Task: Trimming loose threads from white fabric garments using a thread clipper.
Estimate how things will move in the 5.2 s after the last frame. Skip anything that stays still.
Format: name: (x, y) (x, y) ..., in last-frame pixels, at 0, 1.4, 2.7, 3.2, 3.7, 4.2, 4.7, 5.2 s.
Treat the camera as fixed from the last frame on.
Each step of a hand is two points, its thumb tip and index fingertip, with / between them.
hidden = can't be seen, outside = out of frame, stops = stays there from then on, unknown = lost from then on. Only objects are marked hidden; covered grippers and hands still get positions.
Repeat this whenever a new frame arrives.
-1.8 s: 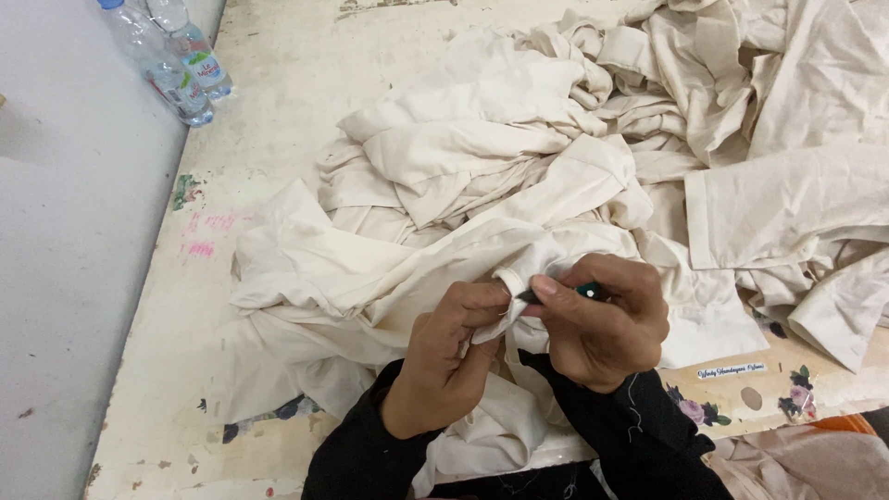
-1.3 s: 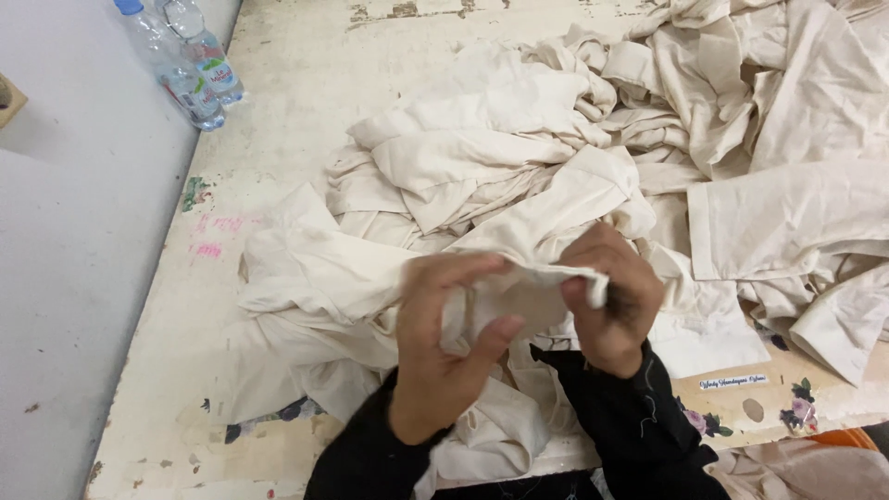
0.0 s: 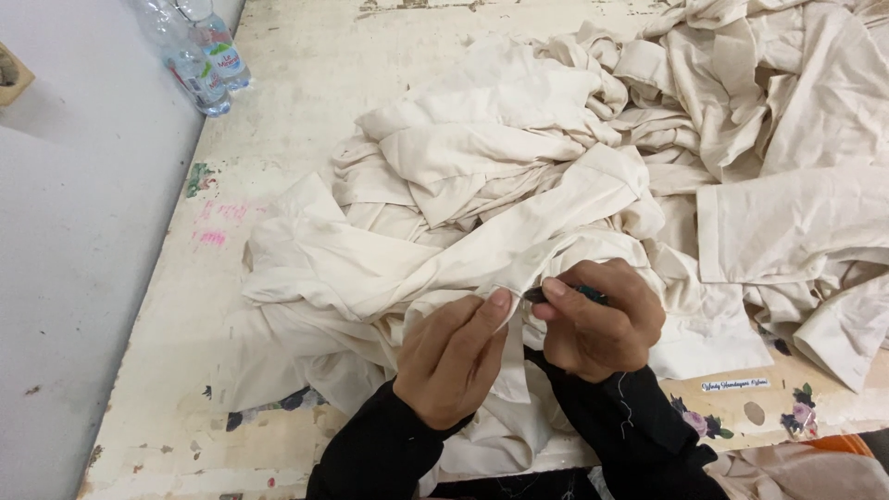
thread clipper: (558, 294) (668, 233) (530, 278) (532, 299) (519, 311) (538, 231) (590, 216) (600, 218)
white garment: (438, 278) (470, 263) (439, 248) (428, 250) (429, 252) (431, 234) (468, 244) (447, 238)
left hand: (504, 303)/(502, 294) (530, 301)/(473, 323) (501, 308)/(508, 257) (511, 314)/(523, 269) (501, 325)/(509, 313) (431, 253)/(441, 208) (458, 224)/(458, 217) (480, 278)/(483, 283)
right hand: (539, 304)/(556, 288) (631, 192)/(640, 182) (514, 283)/(528, 248) (496, 317)/(503, 289) (496, 310)/(492, 303) (548, 199)/(517, 193) (552, 212)/(548, 211) (546, 193)/(553, 169)

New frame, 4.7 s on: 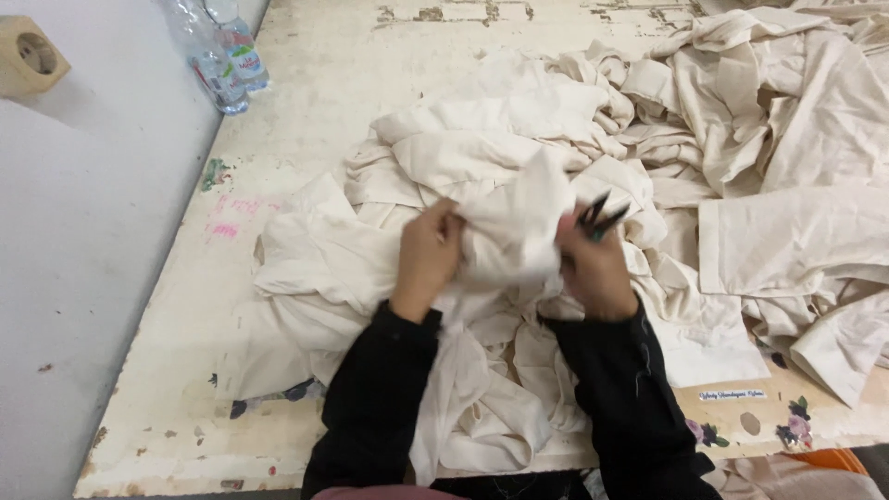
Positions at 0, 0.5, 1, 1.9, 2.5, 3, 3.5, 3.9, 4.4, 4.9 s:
thread clipper: (599, 221) (610, 219) (579, 308) (584, 276) (562, 280) (566, 287) (581, 280) (554, 290) (558, 294) (603, 307)
white garment: (479, 243) (464, 232) (453, 255) (457, 249) (455, 256) (458, 256) (454, 262) (454, 263) stops
left hand: (470, 223)/(470, 217) (494, 271)/(496, 277) (505, 280)/(520, 288) (516, 277)/(529, 284) (522, 292)/(526, 290) (526, 296)/(531, 283) (506, 298)/(502, 309) (509, 310)/(504, 316) (520, 312)/(502, 318) (524, 314)/(510, 330)
right hand: (562, 216)/(558, 214) (559, 195)/(566, 172) (513, 272)/(515, 264) (566, 284)/(570, 242) (545, 287)/(554, 267) (551, 296)/(566, 271) (557, 295)/(580, 259) (536, 291)/(544, 280) (546, 312)/(553, 285) (547, 292)/(555, 281)

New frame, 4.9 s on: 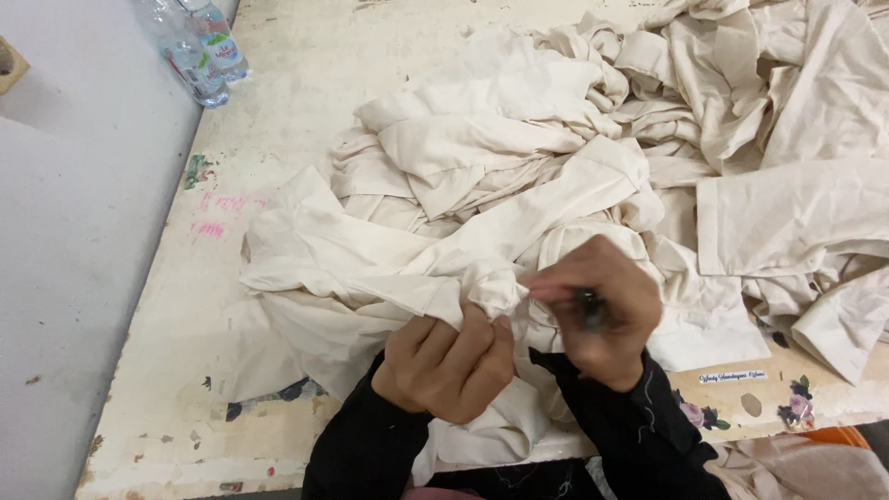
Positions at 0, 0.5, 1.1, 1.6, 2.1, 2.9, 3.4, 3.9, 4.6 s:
thread clipper: (590, 308) (539, 293) (600, 306) (543, 301) (519, 263) (644, 268) (557, 266) (530, 295) (614, 269)
white garment: (438, 271) (437, 271) (433, 268) (414, 253) (456, 316) (458, 276) (393, 271) (355, 274) (457, 288)
left hand: (506, 320)/(493, 336) (504, 314)/(492, 343) (490, 306)/(467, 328) (486, 290)/(487, 287) (439, 298)/(463, 299) (397, 279)/(403, 188) (500, 261)/(494, 213) (460, 230)/(438, 239) (446, 264)/(449, 263)
right hand: (532, 294)/(539, 283) (528, 294)/(538, 276) (569, 303)/(578, 283) (525, 320)/(531, 282) (491, 299)/(478, 292) (587, 333)/(561, 271) (518, 250)/(497, 231) (505, 264)/(485, 254) (552, 273)/(545, 270)

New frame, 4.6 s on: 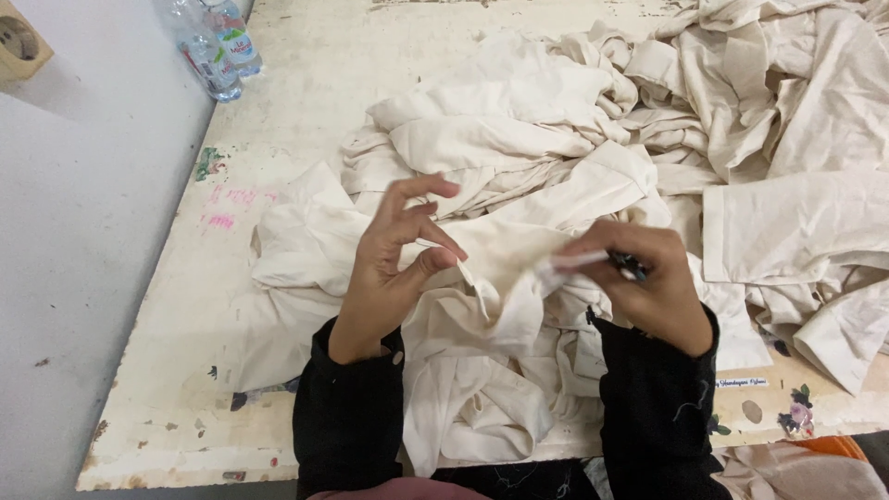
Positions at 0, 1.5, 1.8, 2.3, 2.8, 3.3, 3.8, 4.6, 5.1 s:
thread clipper: (625, 264) (556, 306) (614, 223) (623, 202) (598, 303) (479, 382) (478, 363) (529, 378) (814, 387)
white garment: (472, 278) (480, 327) (438, 282) (403, 290) (386, 327) (332, 395) (342, 382) (379, 366) (436, 324)
left hand: (464, 253)/(466, 253) (470, 309)/(458, 312) (377, 283)/(314, 231) (258, 293)/(203, 292) (407, 339)/(417, 346) (438, 428)/(442, 410) (367, 472)/(334, 452) (347, 379)/(344, 326) (266, 286)/(251, 251)
right hand: (564, 267)/(558, 263) (509, 302)/(505, 312) (558, 231)/(557, 192) (595, 194)/(584, 183) (530, 309)/(536, 287) (405, 401)/(369, 359) (440, 387)/(431, 343) (497, 403)/(475, 309) (746, 334)/(755, 342)

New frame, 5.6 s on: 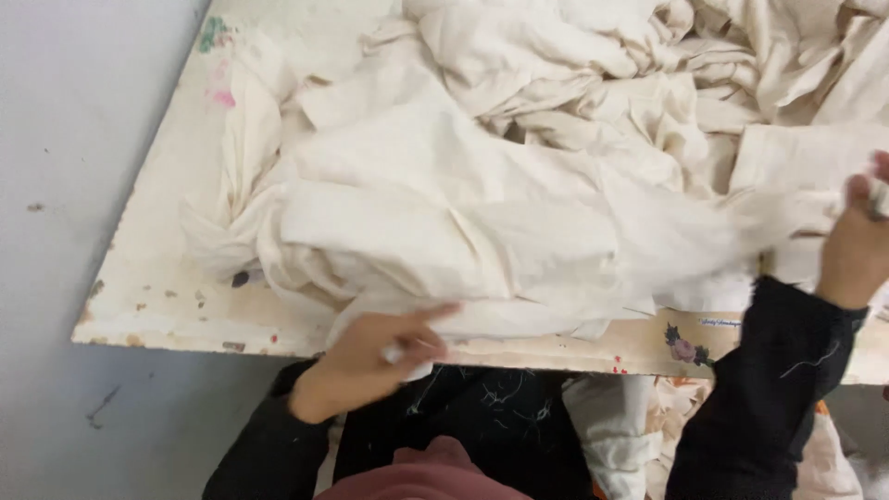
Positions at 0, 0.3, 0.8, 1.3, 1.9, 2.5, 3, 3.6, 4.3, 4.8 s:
thread clipper: (878, 199) (675, 237) (564, 352) (604, 309) (591, 165) (693, 114) (661, 153) (636, 167) (596, 158) (603, 168)
white garment: (458, 215) (441, 226) (441, 256) (435, 222) (459, 214) (507, 165) (523, 161) (526, 189) (529, 179) (529, 189)
left hand: (442, 351)/(453, 349) (421, 295)/(386, 214) (446, 202)/(499, 169) (395, 266)/(404, 209) (507, 183)/(487, 176) (540, 109)/(533, 118) (561, 101)/(548, 135) (501, 167)/(552, 146) (538, 172)/(537, 171) (537, 196)/(534, 182)
right hand: (857, 178)/(880, 157) (621, 219)/(637, 175) (541, 357)/(512, 323) (614, 323)/(566, 305) (546, 170)/(535, 122) (621, 101)/(614, 105) (586, 143)/(588, 106) (589, 153)/(586, 175) (574, 165)/(589, 140) (576, 186)/(616, 152)

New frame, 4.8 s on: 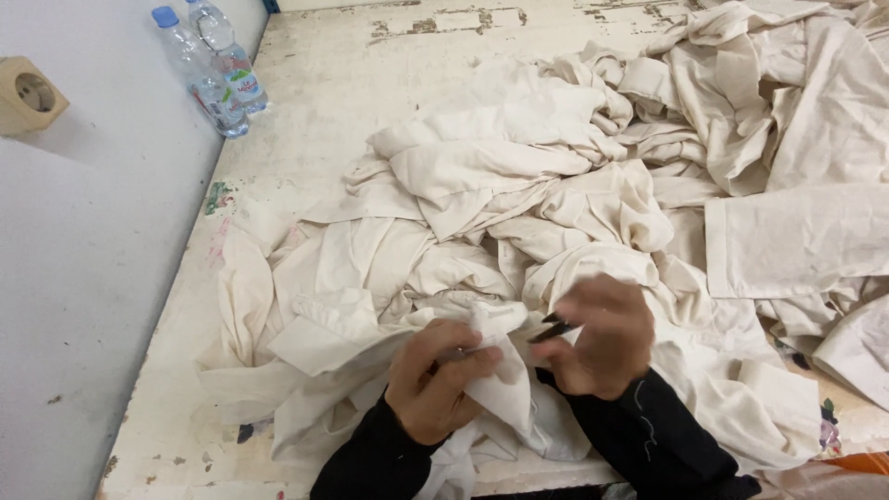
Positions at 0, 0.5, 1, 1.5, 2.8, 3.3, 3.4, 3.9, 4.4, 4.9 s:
thread clipper: (556, 328) (682, 210) (610, 249) (577, 310) (531, 313) (568, 335) (536, 356) (529, 362) (527, 318) (496, 336)
white garment: (489, 361) (484, 313) (467, 333) (465, 337) (454, 334) (454, 334) (454, 335) (476, 346) (464, 345) (459, 354)
left hand: (498, 366)/(492, 353) (451, 276)/(453, 293) (440, 242)/(463, 278) (488, 278)/(506, 269) (433, 290)/(463, 277) (437, 286)/(464, 272) (450, 282)/(470, 277) (454, 279)/(486, 305) (441, 268)/(454, 307) (456, 273)/(463, 312)
right hand: (535, 347)/(564, 313) (671, 194)/(662, 197) (553, 260)/(539, 212) (505, 311)/(505, 281) (525, 315)/(527, 299) (551, 352)/(559, 311) (538, 379)/(539, 351) (487, 320)/(483, 313) (493, 359)/(499, 286) (493, 342)/(490, 324)

